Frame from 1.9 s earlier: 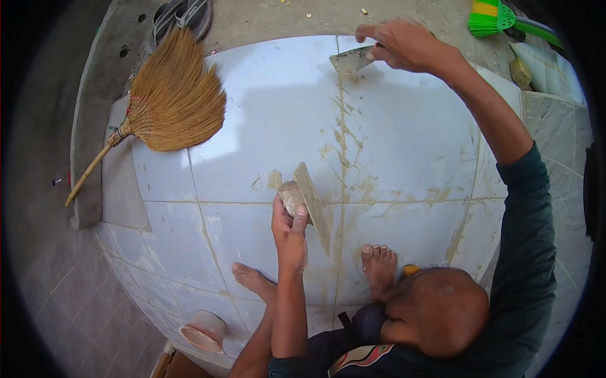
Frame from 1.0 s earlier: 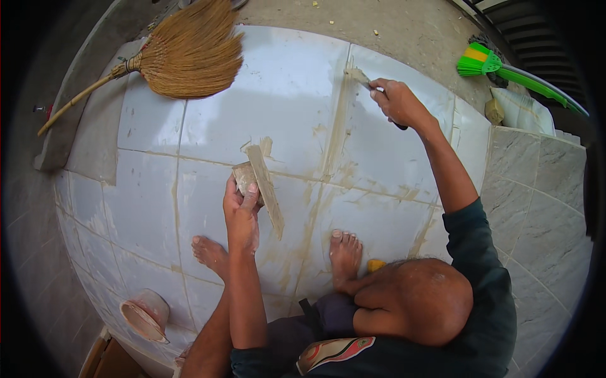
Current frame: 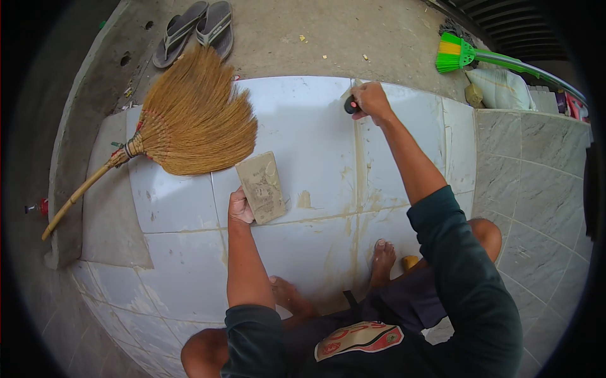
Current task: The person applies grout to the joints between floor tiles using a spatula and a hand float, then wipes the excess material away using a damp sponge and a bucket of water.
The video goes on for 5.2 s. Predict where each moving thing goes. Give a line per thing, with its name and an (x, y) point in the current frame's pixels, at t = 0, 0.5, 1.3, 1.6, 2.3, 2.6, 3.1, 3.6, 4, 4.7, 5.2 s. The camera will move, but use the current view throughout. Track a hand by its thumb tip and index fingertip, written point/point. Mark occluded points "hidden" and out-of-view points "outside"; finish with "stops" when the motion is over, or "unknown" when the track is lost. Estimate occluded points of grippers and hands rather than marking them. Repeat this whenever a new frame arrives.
black-handled metal spatula: (352, 97) (337, 106) (356, 101) (356, 105) (357, 98) (359, 102) (347, 101) (345, 126) (354, 137) (389, 78) (355, 78)
right hand: (350, 90)/(351, 99) (333, 102)/(334, 110) (357, 112)/(357, 107) (356, 112)/(356, 108) (360, 108)/(358, 104) (363, 104)/(361, 102) (345, 94)/(344, 99) (340, 126)/(344, 129) (350, 133)/(352, 137) (387, 75)/(385, 77) (353, 76)/(350, 76)

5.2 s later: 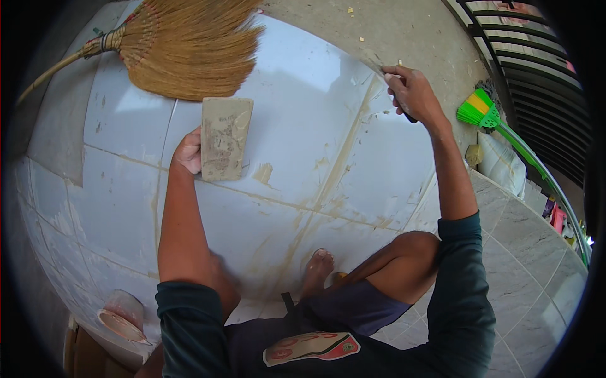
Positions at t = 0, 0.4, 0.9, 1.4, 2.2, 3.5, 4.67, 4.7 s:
black-handled metal spatula: (389, 80) (291, 156) (303, 196) (135, 154) (120, 180) (95, 152) (120, 141) (128, 131)
rectangular hand float: (225, 139) (188, 148) (118, 340) (148, 273) (141, 259) (136, 260) (141, 258) (141, 256)
left hand: (209, 134)/(226, 119) (169, 149)/(187, 127) (112, 350)/(106, 329) (144, 279)/(138, 259) (132, 268)/(135, 238) (128, 273)/(132, 239) (135, 265)/(135, 239) (136, 264)/(135, 240)
right hand: (389, 76)/(385, 75) (313, 165)/(305, 157) (322, 200)/(316, 194) (136, 162)/(147, 157) (116, 183)/(128, 182) (86, 150)/(98, 148) (118, 148)/(126, 136) (125, 139)/(133, 127)

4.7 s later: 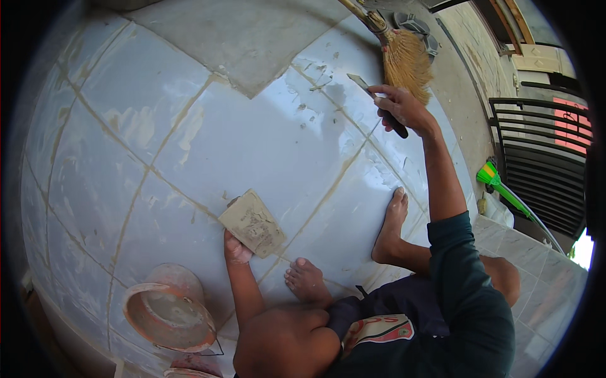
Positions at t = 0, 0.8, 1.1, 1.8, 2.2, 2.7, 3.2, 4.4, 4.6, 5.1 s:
black-handled metal spatula: (373, 96) (392, 140) (396, 157) (431, 105) (362, 22) outside (426, 90) (386, 98) (386, 98) (386, 107)
rectangular hand float: (252, 223) (247, 219) (247, 216) (284, 188) (270, 201) (259, 237) (324, 163) (294, 157) stops
straw broom: (405, 59) (405, 59) (405, 59) (405, 59) (408, 68) (449, 46) (442, 56) stops
left hand: (241, 230)/(243, 202) (229, 224)/(234, 199) (234, 223)/(238, 197) (288, 182)/(272, 160) (272, 206)/(258, 178) (264, 242)/(244, 217) (326, 167)/(308, 144) (160, 299)/(140, 291) (179, 276)/(158, 272) (162, 281)/(156, 280)
right hand: (379, 101)/(371, 96) (404, 151)/(398, 144) (407, 166)/(400, 160) (436, 132)/(440, 116) (372, 38)/(378, 28) (427, 8)/(435, 6) (430, 98)/(430, 91) (400, 107)/(389, 94) (398, 107)/(388, 92) (399, 118)/(390, 106)

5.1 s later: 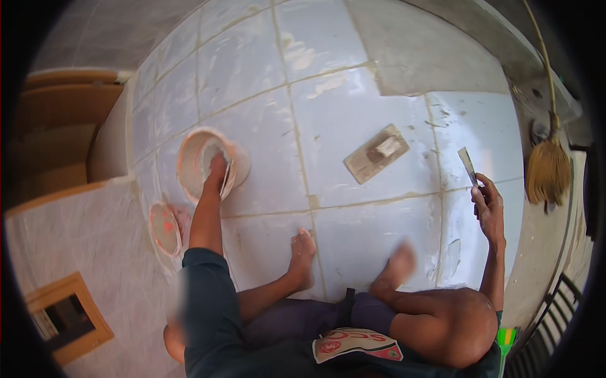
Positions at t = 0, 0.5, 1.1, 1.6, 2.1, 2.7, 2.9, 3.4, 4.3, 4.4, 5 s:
black-handled metal spatula: (471, 173) (494, 202) (488, 201) (495, 197) (498, 220) (505, 236) (507, 216) (512, 219) (510, 238) (509, 233) (507, 206)
yellow sponge: hidden hidden hidden hidden (366, 118) (486, 178) (457, 180) (504, 164) (470, 193) (460, 191) (448, 192)
left hand: (227, 155)/(223, 153) (223, 154)/(234, 156) (224, 160)/(215, 146) (201, 152)/(202, 150) (384, 120)/(366, 127) (487, 184)/(489, 174) (458, 188)/(464, 173) (501, 163)/(510, 163) (462, 183)/(473, 192) (452, 183)/(462, 192) (440, 185)/(451, 193)
right hand: (474, 188)/(475, 176) (495, 216)/(497, 208) (488, 214)/(490, 204) (494, 212)/(495, 204) (495, 233)/(495, 227) (501, 247)/(500, 243) (507, 227)/(506, 223) (511, 230)/(509, 226) (510, 247)/(508, 244) (508, 243)/(506, 240) (505, 218)/(506, 214)

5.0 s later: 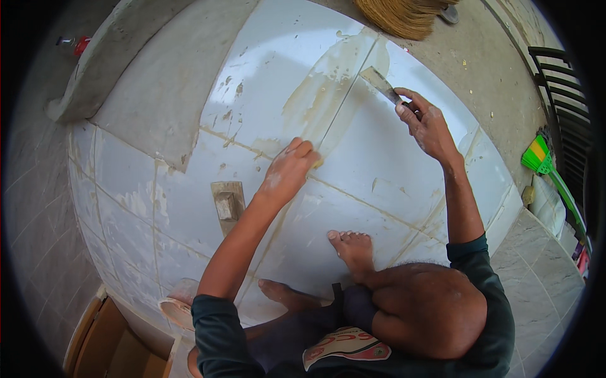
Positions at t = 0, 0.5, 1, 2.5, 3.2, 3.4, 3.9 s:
black-handled metal spatula: (387, 91) (404, 96) (396, 45) (373, 123) (362, 154) (322, 142) (379, 111)
yellow sponge: (313, 160) (282, 136) (408, 142) (319, 226) (308, 226) (311, 222) (298, 238)
left hand: (299, 165)/(318, 157) (287, 138)/(280, 131) (397, 145)/(408, 139) (323, 232)/(318, 221) (312, 228)/(304, 219) (317, 227)/(309, 217) (304, 240)/(296, 230)
right hand: (398, 108)/(398, 96) (413, 113)/(414, 101) (410, 56)/(407, 43) (384, 137)/(383, 126) (371, 169)/(371, 155) (335, 155)/(336, 145) (390, 122)/(389, 111)

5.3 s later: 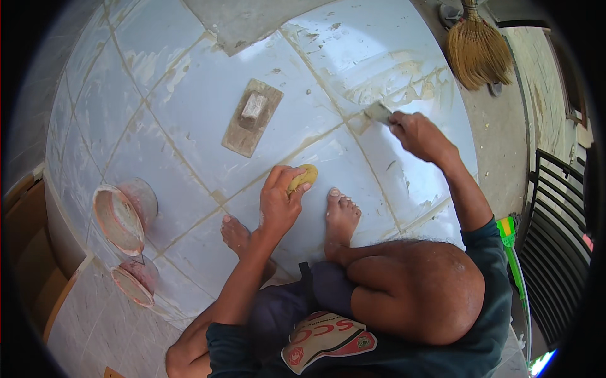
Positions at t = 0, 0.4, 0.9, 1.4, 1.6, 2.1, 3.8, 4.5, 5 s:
black-handled metal spatula: (384, 116) (407, 89) (384, 106) (321, 22) (346, 74) (399, 127) (395, 90) (432, 88) (411, 109)
yellow sponge: (301, 178) (312, 176) (302, 175) (318, 174) (319, 177) (320, 174) (299, 173) (312, 160) (281, 171)
left hand: (306, 184)/(302, 171) (318, 184)/(316, 169) (306, 182)/(303, 168) (321, 182)/(319, 168) (321, 183)/(319, 169) (323, 181)/(321, 166) (303, 179)/(300, 166) (315, 168)/(313, 154) (286, 174)/(283, 160)
right hand: (394, 125)/(393, 120) (416, 103)/(415, 99) (396, 123)/(395, 115) (333, 29)/(332, 29) (360, 84)/(360, 83) (406, 141)/(405, 127) (416, 95)/(405, 93) (436, 103)/(434, 98) (417, 112)/(417, 111)

